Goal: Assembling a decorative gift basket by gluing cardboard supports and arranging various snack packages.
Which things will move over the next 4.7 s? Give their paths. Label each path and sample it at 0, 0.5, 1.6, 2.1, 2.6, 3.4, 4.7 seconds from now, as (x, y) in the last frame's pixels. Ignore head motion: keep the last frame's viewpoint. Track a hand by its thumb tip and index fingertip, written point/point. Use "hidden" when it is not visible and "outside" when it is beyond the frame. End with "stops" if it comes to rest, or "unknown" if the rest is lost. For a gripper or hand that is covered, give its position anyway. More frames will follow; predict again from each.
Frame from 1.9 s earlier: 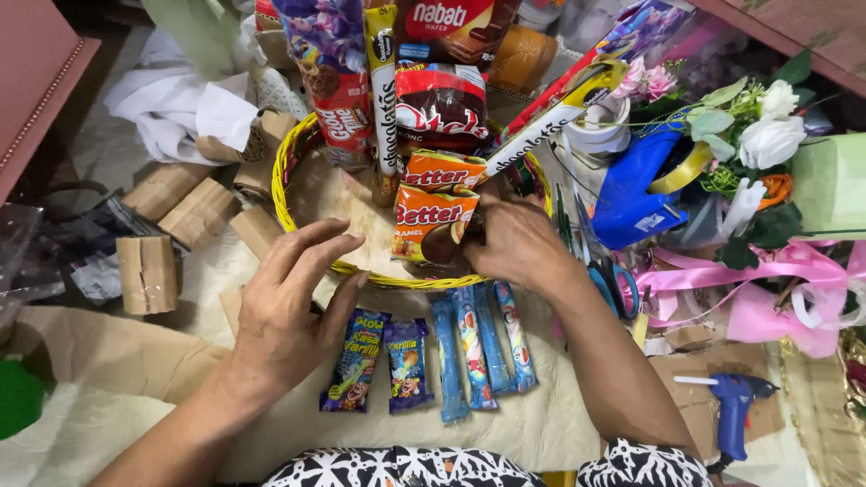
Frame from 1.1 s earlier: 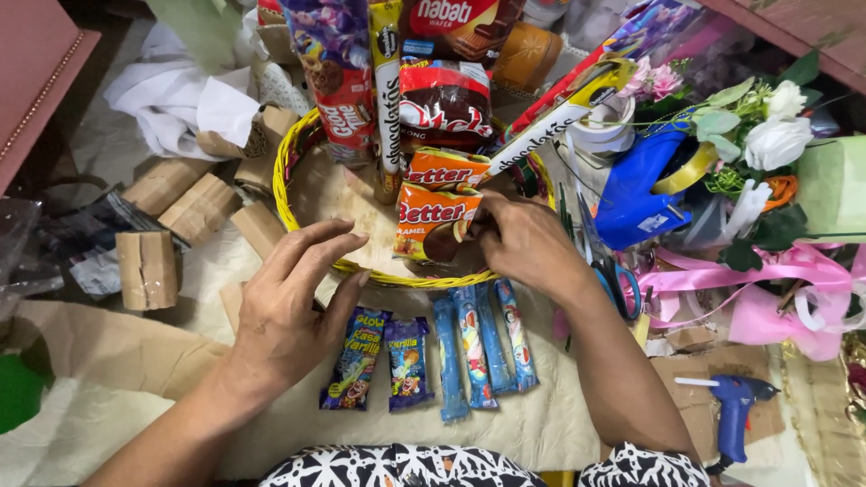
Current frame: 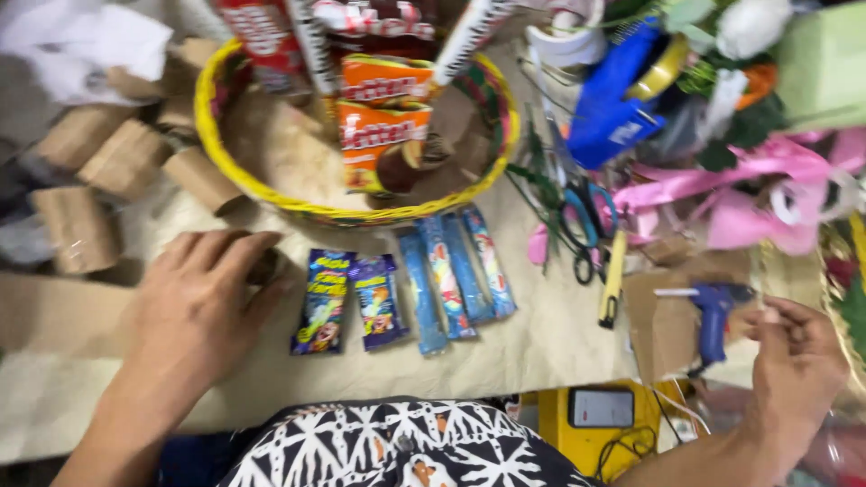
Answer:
rolled cardboard support: (264, 265) (298, 252) (259, 206) (223, 193) stops
blue hot glue gun: (713, 311) (711, 316) (559, 232) (353, 154) (341, 145) (347, 143) (345, 156)
left hand: (288, 279)/(273, 237) (306, 273)/(286, 226) (248, 222)/(240, 178) (212, 211)/(205, 170) stops
right hand: (772, 318)/(771, 298) (702, 347)/(725, 346) (555, 277)/(566, 225) (370, 181)/(375, 147) (369, 172)/(402, 167) (380, 172)/(404, 156) (389, 188)/(415, 172)

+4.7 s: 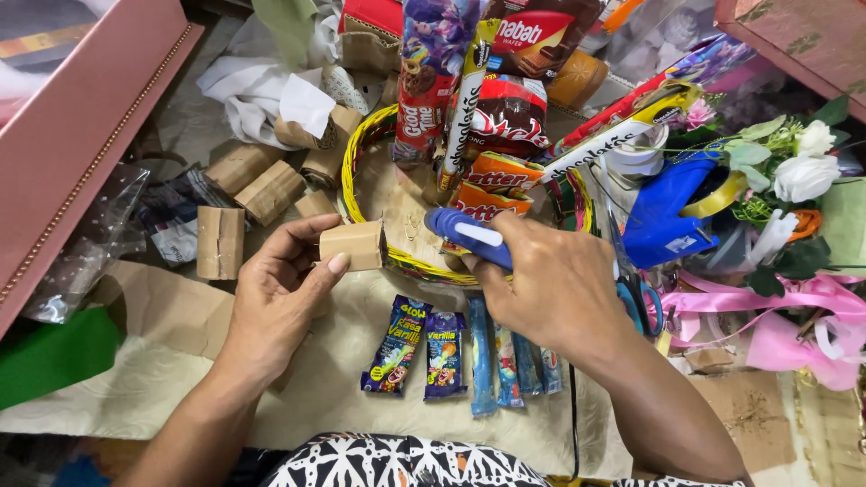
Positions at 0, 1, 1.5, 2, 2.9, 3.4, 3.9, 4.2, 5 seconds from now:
rolled cardboard support: (352, 246) (352, 245) (344, 236) (403, 219) (410, 204) (411, 208) (416, 211) stops
blue hot glue gun: (468, 234) (469, 235) (718, 347) (766, 427) (751, 427) stops
left hand: (341, 260)/(337, 221) (342, 260)/(336, 220) (332, 251)/(324, 213) (397, 239)/(380, 179) (413, 232)/(417, 181) (411, 233)/(404, 193) (415, 237)/(416, 189) (417, 233)/(420, 200) (417, 234)/(418, 204)
right hand: (483, 260)/(506, 250) (477, 264)/(496, 243) (707, 376)/(724, 358) (752, 464)/(785, 469) (648, 337)/(664, 316) (638, 330)/(651, 309) (608, 306)/(614, 279) (552, 251)/(554, 224) (528, 248)/(518, 224)

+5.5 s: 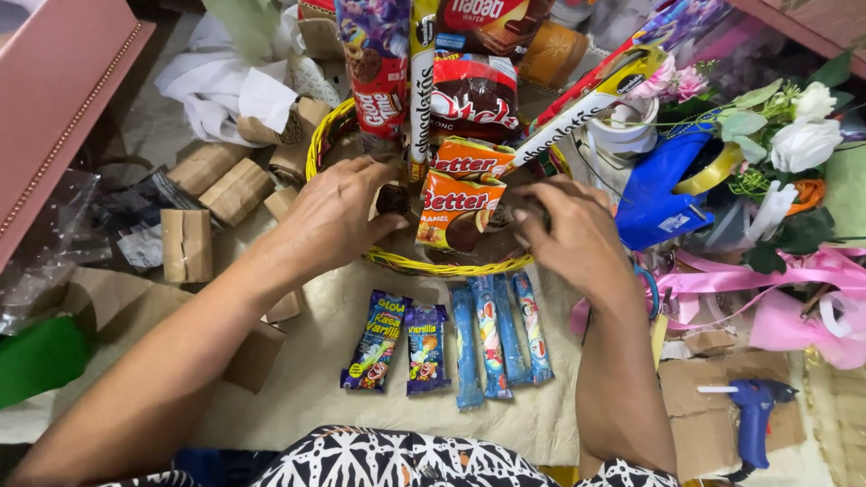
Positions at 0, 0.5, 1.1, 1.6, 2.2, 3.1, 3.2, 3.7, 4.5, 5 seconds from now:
rolled cardboard support: (392, 200) (392, 202) (393, 202) (395, 206) (396, 207) (404, 228) stops
purple vanilla snack packet: (376, 341) (376, 341) (376, 341) (376, 341) (376, 341) (387, 337) (388, 335) (376, 237) (404, 174) (411, 174)
purple vanilla snack packet: (426, 349) (426, 349) (426, 349) (426, 349) (426, 349) (426, 349) (426, 349) (433, 357) (421, 367) (517, 320)
left hand: (397, 222)/(395, 182) (385, 218)/(384, 194) (386, 220)/(384, 199) (399, 227)/(398, 203) (398, 220)/(396, 203) (396, 359)/(360, 305) (394, 357)/(367, 320) (364, 266)/(345, 231) (399, 186)/(384, 161) (395, 190)/(385, 156)
right hand: (523, 217)/(516, 197) (528, 236)/(517, 237) (521, 235)/(512, 239) (520, 227)/(512, 223) (545, 229)/(536, 202) (428, 366)/(434, 309) (428, 366)/(431, 310) (435, 359)/(436, 314) (412, 364)/(431, 342) (535, 316)/(517, 266)

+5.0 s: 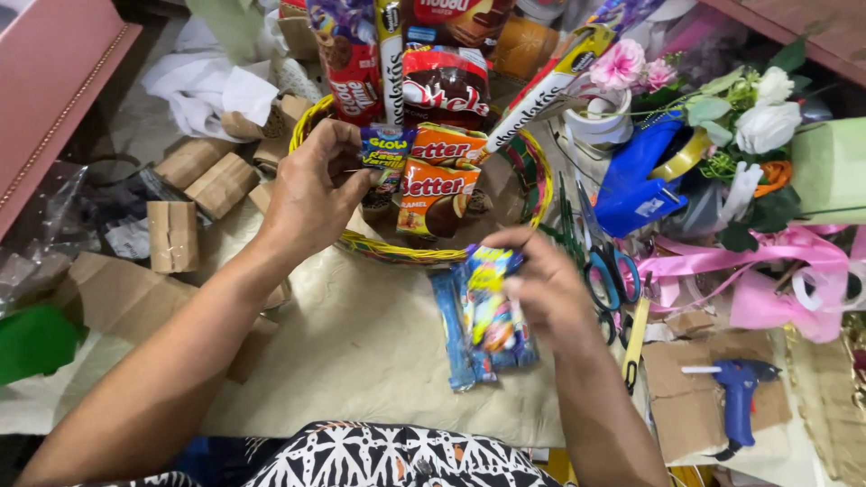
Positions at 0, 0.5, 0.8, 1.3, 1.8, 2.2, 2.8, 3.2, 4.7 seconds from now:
purple vanilla snack packet: (491, 298) (516, 251) (527, 225) (498, 177) (497, 174) (497, 173) (496, 171) (494, 172) (501, 180)
right hand: (507, 292)/(489, 246) (544, 238)/(527, 196) (541, 210)/(548, 159) (521, 175)/(543, 146) (511, 181)/(551, 124) (512, 180)/(547, 126) (504, 182)/(534, 126) (497, 187)/(527, 129) (499, 195)/(514, 163)

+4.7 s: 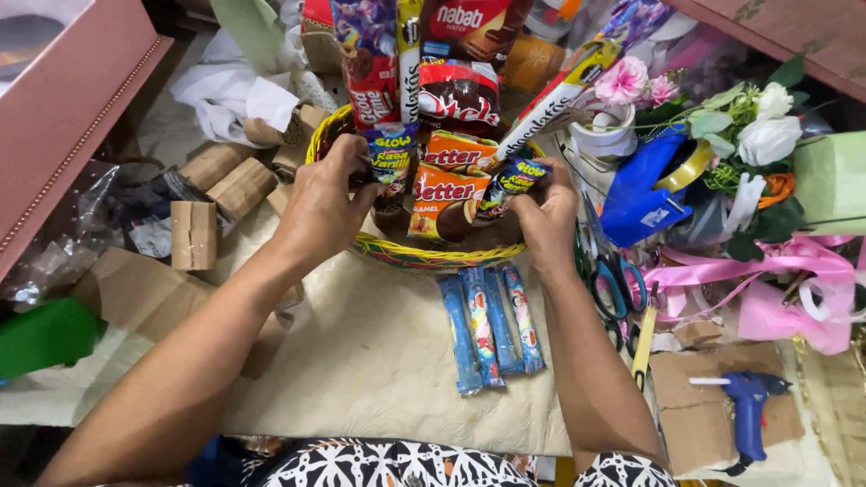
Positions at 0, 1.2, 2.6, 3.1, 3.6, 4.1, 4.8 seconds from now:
purple vanilla snack packet: (391, 161) (390, 159) (372, 210) (386, 344) (368, 360) (394, 334) (386, 316)
purple vanilla snack packet: (509, 187) (508, 180) (526, 215) (429, 308) (417, 364) (378, 390) (381, 354)
left hand: (376, 190)/(367, 151) (378, 180)/(369, 155) (368, 252)/(362, 207) (352, 339)/(371, 326) (392, 356)/(386, 347) (385, 322)/(406, 324) (360, 281)/(382, 275)
right hand: (507, 202)/(522, 171) (504, 196)/(515, 167) (528, 241)/(536, 191) (441, 335)/(428, 298) (424, 379)/(424, 364) (386, 390)/(373, 390) (385, 374)/(390, 328)

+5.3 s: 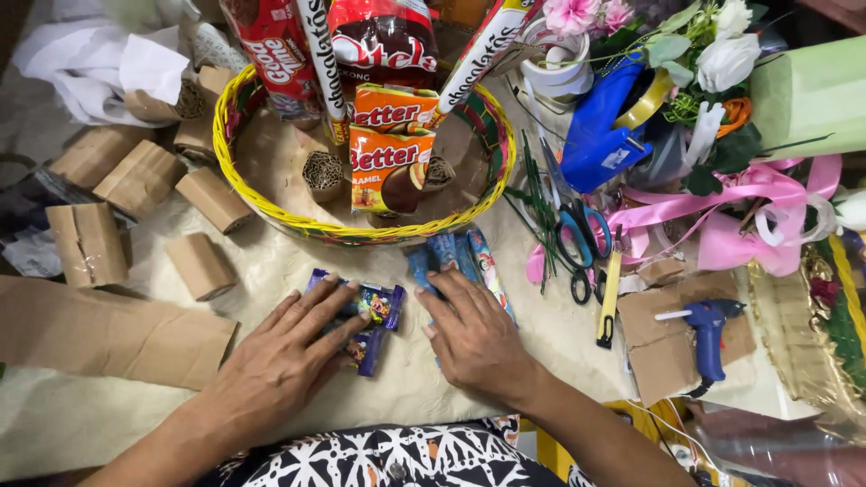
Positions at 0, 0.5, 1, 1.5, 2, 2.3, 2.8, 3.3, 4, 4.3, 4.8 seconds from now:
purple vanilla snack packet: (363, 302) (390, 302) stops
thin green floral stem: hidden hidden (554, 196) (571, 179) (588, 175) (588, 179) (551, 173) (551, 178) (548, 172) (551, 176) hidden
left hand: (346, 359)/(367, 319) (358, 304)/(361, 273) (396, 306)/(405, 279) (390, 298)/(397, 277) (380, 285)/(385, 269) (383, 280)/(390, 265) (379, 279)/(387, 266) (377, 280)/(383, 268) (418, 288)/(429, 267) (403, 270)/(417, 257) (398, 264)/(409, 253)
right hand: (431, 326)/(420, 292) (584, 208)/(574, 202) (547, 204)/(546, 204) (569, 181)/(568, 178) (583, 179)/(588, 179) (590, 179)/(586, 176) (543, 200)/(545, 195) (554, 189)/(552, 189) (559, 204)/(545, 182) (577, 202)/(564, 198) (542, 200)/(549, 204)

